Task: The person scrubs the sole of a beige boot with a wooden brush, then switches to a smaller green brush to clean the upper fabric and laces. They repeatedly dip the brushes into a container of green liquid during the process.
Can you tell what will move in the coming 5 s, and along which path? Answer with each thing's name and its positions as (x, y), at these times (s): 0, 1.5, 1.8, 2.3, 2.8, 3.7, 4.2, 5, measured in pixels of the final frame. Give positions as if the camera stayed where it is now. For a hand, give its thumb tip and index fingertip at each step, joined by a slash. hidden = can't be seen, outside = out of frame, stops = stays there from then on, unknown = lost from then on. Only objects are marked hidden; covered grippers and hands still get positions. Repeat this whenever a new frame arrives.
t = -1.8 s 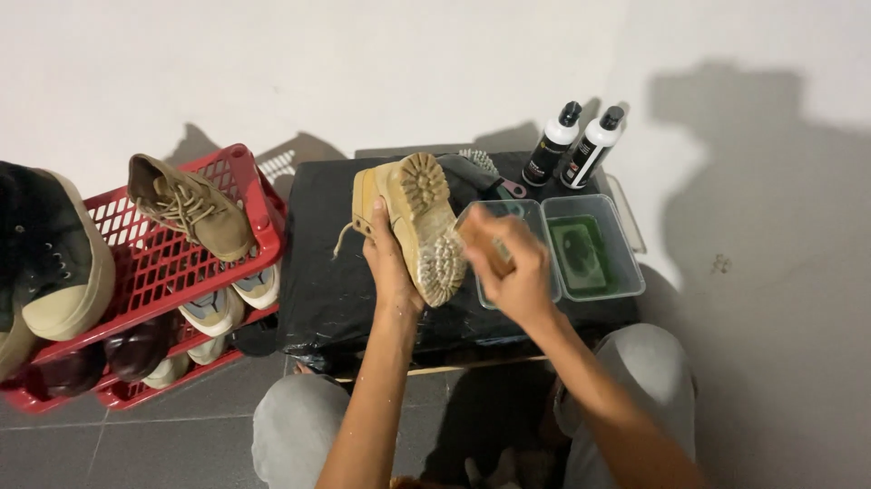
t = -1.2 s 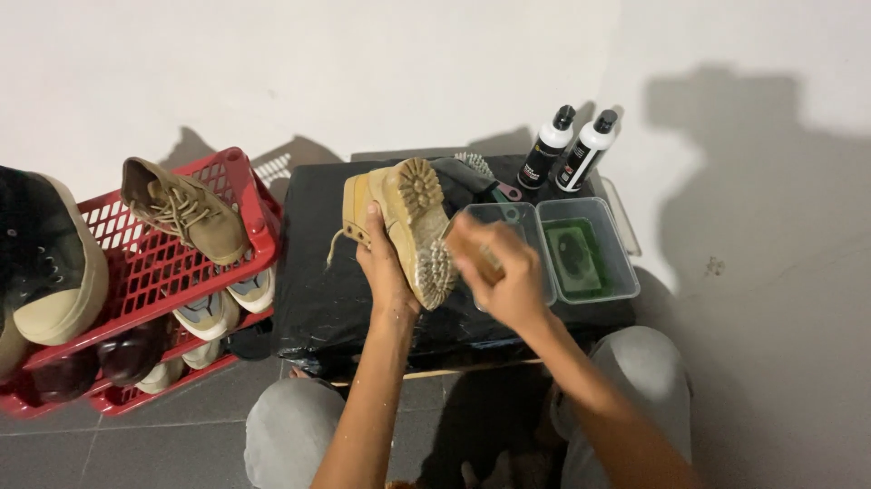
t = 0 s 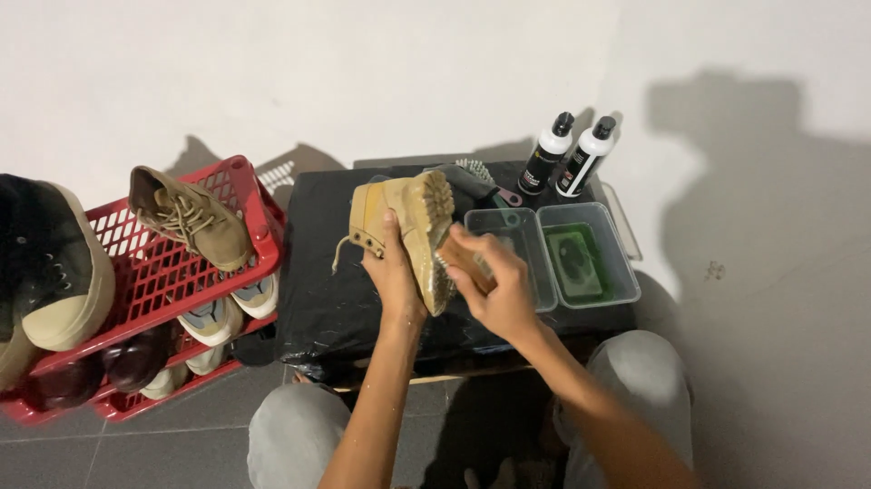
wooden brush: (464, 259) (481, 227) (474, 229) (456, 254) (472, 231) (479, 235) (480, 246) (482, 242)
left hand: (395, 190)/(376, 222) (401, 214)/(382, 218) (390, 212)/(375, 217) (374, 202)/(358, 231) (371, 222)/(385, 212) (358, 225)/(385, 209) (360, 224)/(383, 209) (364, 224)/(390, 208)
right hand: (449, 261)/(453, 229) (468, 230)/(479, 191) (462, 228)/(469, 189) (439, 269)/(444, 219) (458, 241)/(467, 193) (465, 244)/(476, 198) (463, 256)/(472, 208) (467, 254)/(477, 208)

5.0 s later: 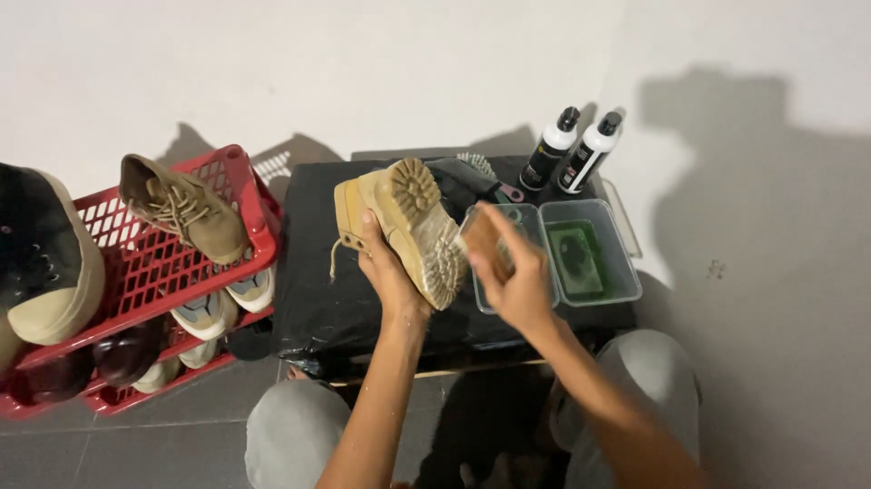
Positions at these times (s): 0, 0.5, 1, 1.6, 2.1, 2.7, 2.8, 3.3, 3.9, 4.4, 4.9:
beige boot: (401, 227) (398, 221) (404, 225) (395, 219) (384, 225) (389, 225) stops
wooden brush: (485, 242) (476, 238) (488, 234) (484, 241) (461, 271) (472, 261) (462, 283) (483, 241) (475, 258) (482, 244) (468, 269)
left hand: (364, 222)/(391, 205) (361, 219)/(387, 201) (362, 202)/(380, 196) (354, 222)/(381, 202) (346, 205)/(362, 215) (352, 202)/(370, 213) (349, 204)/(366, 220) (351, 190)/(364, 220) (355, 196)/(367, 222) (350, 193)/(362, 225) (348, 194)/(363, 229)
right hand: (469, 253)/(480, 206) (463, 248)/(472, 202) (472, 239)/(487, 195) (468, 250)/(481, 205) (438, 286)/(446, 233) (453, 269)/(462, 223) (435, 300)/(443, 243) (471, 247)/(479, 203) (456, 264)/(465, 219) (469, 250)/(476, 205) (447, 277)/(454, 229)

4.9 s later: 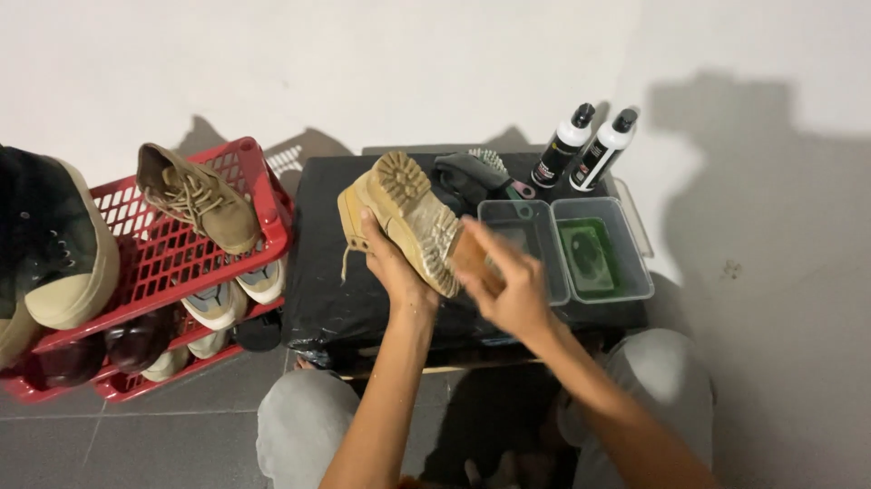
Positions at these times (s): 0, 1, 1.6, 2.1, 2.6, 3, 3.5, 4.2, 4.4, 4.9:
wooden brush: (475, 261) (474, 265) (482, 260) (489, 238) (488, 249) (473, 267) (484, 244) (494, 236) (479, 246) (485, 242)
left hand: (358, 183)/(370, 220) (358, 189)/(372, 217) (371, 216)/(400, 202) (370, 214)/(401, 199) (376, 216)/(407, 203) (367, 182)/(376, 212) (373, 214)/(400, 202) (373, 176)/(375, 211) (370, 211)/(393, 201) (368, 182)/(370, 217)
right hand: (454, 269)/(462, 221) (456, 273)/(462, 224) (461, 268)/(472, 219) (471, 245)/(481, 200) (471, 259)/(483, 210) (453, 280)/(463, 227) (470, 249)/(481, 200) (482, 240)/(494, 196) (464, 256)/(473, 209) (472, 247)/(481, 202)

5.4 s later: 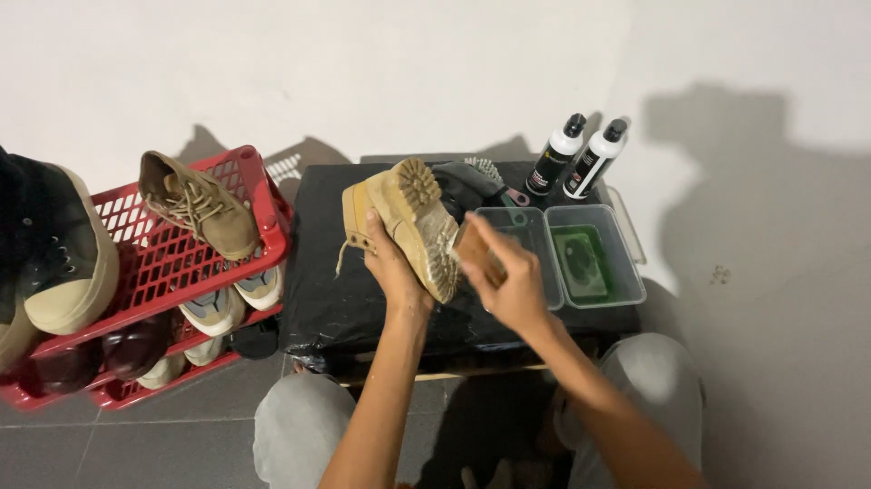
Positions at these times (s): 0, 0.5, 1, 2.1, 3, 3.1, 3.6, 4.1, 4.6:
beige boot: (403, 224) (410, 223) (404, 227) (408, 226) (412, 227) (418, 229) (413, 229) (438, 239) (444, 236)
wooden brush: (478, 253) (488, 238) (472, 262) (485, 249) (484, 250) (487, 244) (472, 261) (504, 237) (517, 226)
left hand: (369, 219)/(395, 206) (374, 212)/(397, 204) (370, 220)/(396, 210) (373, 218)/(399, 208) (379, 221)/(402, 209) (384, 218)/(409, 208) (383, 219)/(404, 212) (435, 201)/(418, 218) (440, 198)/(420, 217)
right hand: (462, 259)/(470, 214) (476, 240)/(487, 200) (457, 274)/(463, 224) (472, 256)/(480, 208) (467, 255)/(475, 210) (477, 249)/(484, 205) (452, 270)/(461, 222) (496, 236)/(510, 190) (506, 225)/(522, 184)

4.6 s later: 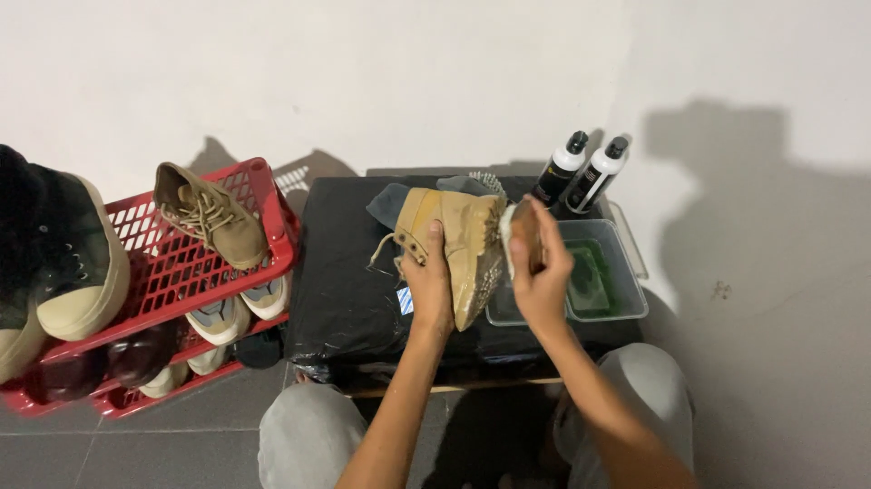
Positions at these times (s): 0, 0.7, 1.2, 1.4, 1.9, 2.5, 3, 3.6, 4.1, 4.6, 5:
beige boot: (450, 246) (457, 247) (429, 243) (422, 242) (452, 240) (437, 240) (437, 245) stops
wooden brush: (523, 238) (538, 222) (481, 264) (478, 267) (514, 276) (499, 276) (494, 280) (494, 281) (500, 269) (495, 273) (494, 273)
left hand: (448, 210)/(427, 228) (460, 216)/(433, 233) (412, 201)/(399, 236) (399, 201)/(389, 233) (463, 234)/(438, 225) (460, 211)/(409, 230) (458, 205)/(406, 237) (433, 201)/(401, 238) (431, 230)/(439, 235) (433, 233)/(443, 233) (431, 209)/(404, 239)
right hand: (512, 237)/(528, 197) (533, 216)/(547, 182) (468, 273)/(477, 225) (465, 275)/(466, 221) (504, 269)/(498, 226) (484, 278)/(475, 237) (480, 286)/(471, 246) (478, 284)/(472, 246) (484, 275)/(481, 236) (482, 278)/(479, 237) (480, 268)/(473, 232)

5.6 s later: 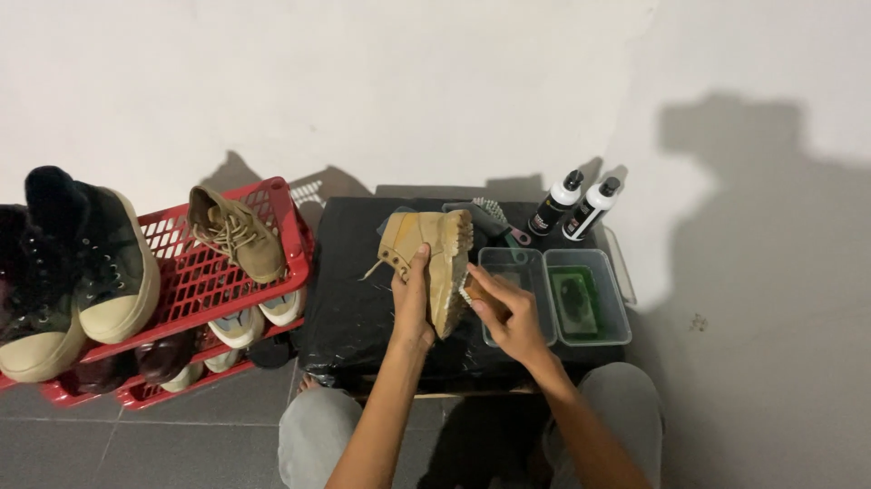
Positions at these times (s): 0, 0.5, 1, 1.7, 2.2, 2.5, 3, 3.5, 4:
beige boot: (430, 259) (420, 259) (419, 257) (426, 256) (426, 259) (424, 257) (422, 254) (415, 250) (398, 248)
left hand: (431, 222)/(404, 251) (405, 213)/(392, 247) (399, 250)/(421, 244) (407, 249)/(424, 246) (408, 251)/(425, 248) (405, 250)/(424, 247) (401, 250)/(420, 247) (398, 220)/(389, 248) (368, 249)/(391, 238)
right hand: (473, 297)/(470, 264) (476, 285)/(474, 252) (463, 302)/(459, 265) (475, 286)/(471, 253) (469, 294)/(465, 259) (468, 295)/(464, 261) (469, 306)/(465, 269) (466, 301)/(462, 266) (504, 269)/(497, 239)

